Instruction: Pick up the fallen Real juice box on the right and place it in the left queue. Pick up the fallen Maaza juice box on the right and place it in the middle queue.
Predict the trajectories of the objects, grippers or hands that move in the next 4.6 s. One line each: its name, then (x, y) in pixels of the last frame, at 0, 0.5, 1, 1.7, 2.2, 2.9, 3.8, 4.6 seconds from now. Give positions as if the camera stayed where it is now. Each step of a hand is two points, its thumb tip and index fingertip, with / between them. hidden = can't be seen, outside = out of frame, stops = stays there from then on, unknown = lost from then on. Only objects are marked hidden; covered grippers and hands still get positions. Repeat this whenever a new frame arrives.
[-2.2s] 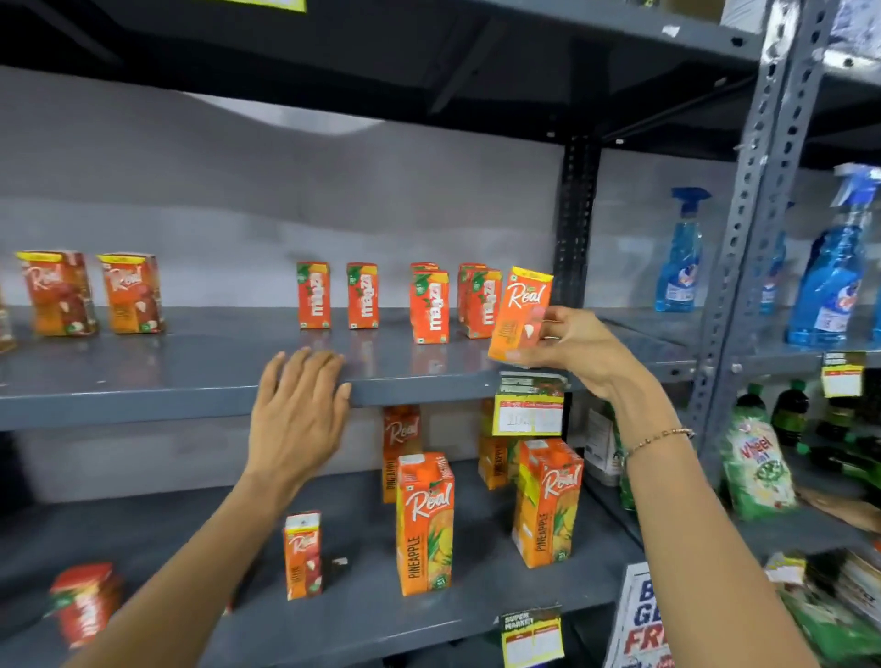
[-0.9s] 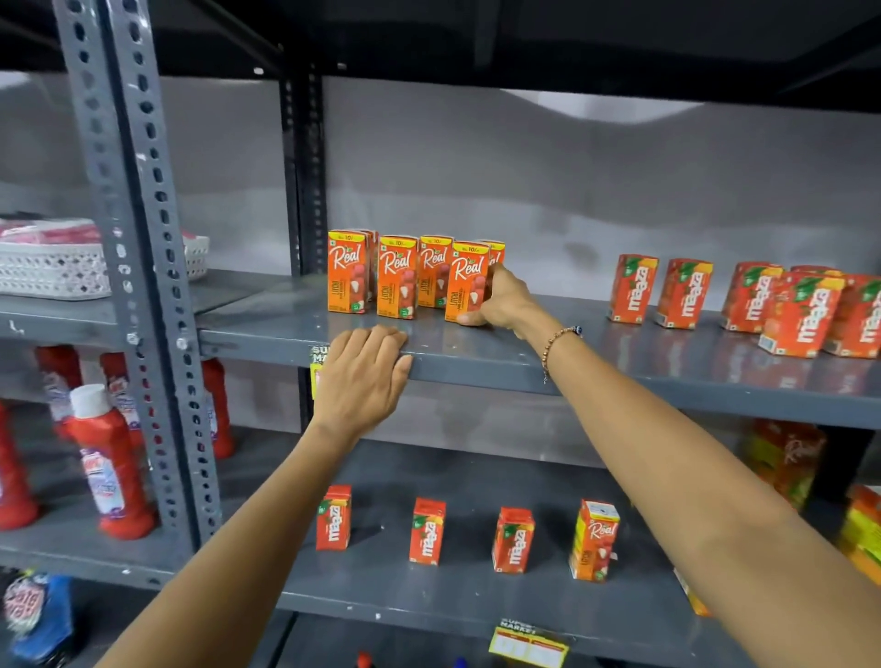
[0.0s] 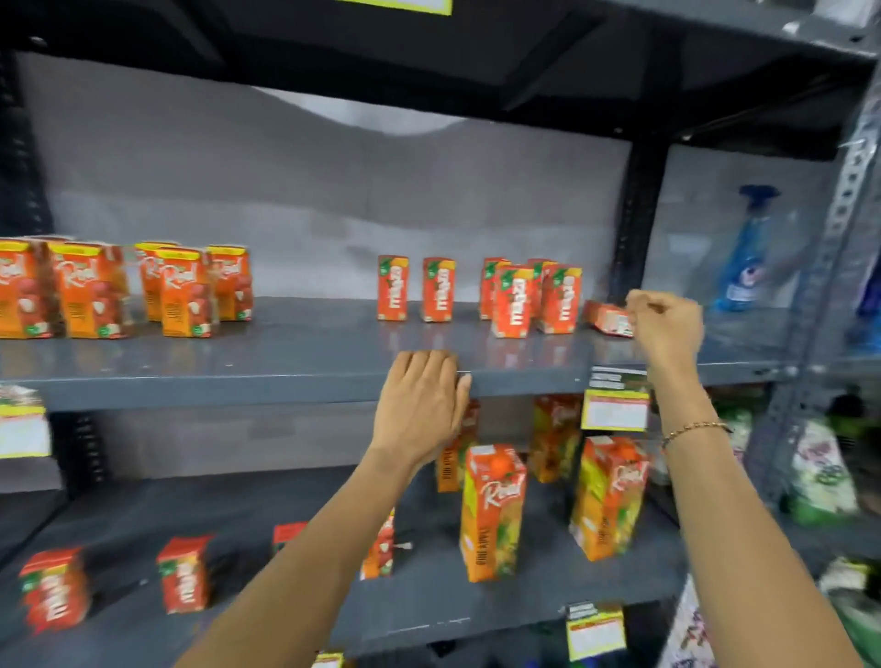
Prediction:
small red Maaza juice box: (656, 325) (655, 325) (660, 327) (669, 307) (504, 299) (385, 297) stops
left hand: (460, 374)/(443, 377) (544, 375)/(522, 363) (545, 379)/(525, 360) (537, 388)/(522, 365) (332, 371)/(316, 366) (297, 377)/(286, 368) (433, 374)/(412, 363) (401, 374)/(385, 362)
right hand: (633, 294)/(627, 302) (661, 309)/(670, 325) (672, 330)/(688, 330) (660, 329)/(702, 325) (490, 336)/(503, 317) (373, 327)/(396, 307) (623, 301)/(639, 317) (577, 344)/(594, 335)

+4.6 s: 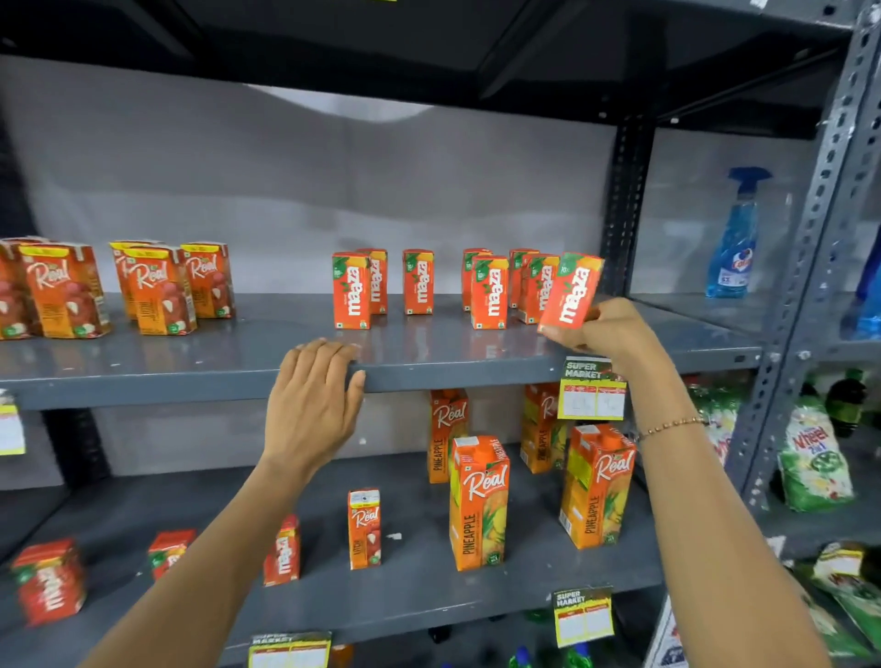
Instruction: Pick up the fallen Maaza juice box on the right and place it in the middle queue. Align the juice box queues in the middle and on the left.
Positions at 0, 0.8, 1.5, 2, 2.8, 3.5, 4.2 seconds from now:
small red Maaza juice box: (351, 291) (351, 291) (371, 283) (366, 284) (368, 284) (376, 291) (376, 291)
small red Maaza juice box: (571, 292) (411, 292) (431, 283) (422, 285) (423, 285) (429, 290) (429, 290)
left hand: (359, 368)/(346, 356) (250, 341)/(237, 366) (387, 316)/(345, 291) (382, 314)/(342, 288) (389, 316)/(346, 290) (260, 311)/(256, 325) (86, 315)/(13, 286)
right hand: (541, 334)/(561, 324) (389, 325)/(415, 303) (400, 315)/(450, 278) (403, 317)/(437, 280) (403, 316)/(437, 279) (390, 324)/(406, 323) (109, 316)/(191, 282)

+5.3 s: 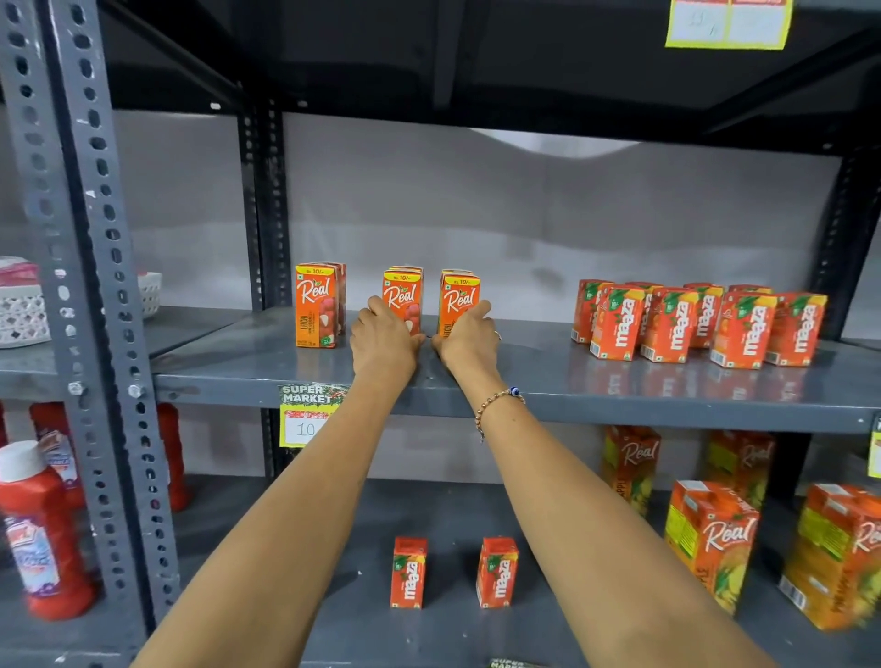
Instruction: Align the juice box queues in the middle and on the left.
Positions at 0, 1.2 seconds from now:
left hand: (424, 335)/(380, 309) (477, 339)/(426, 306)
right hand: (433, 332)/(474, 309) (594, 342)/(640, 321)

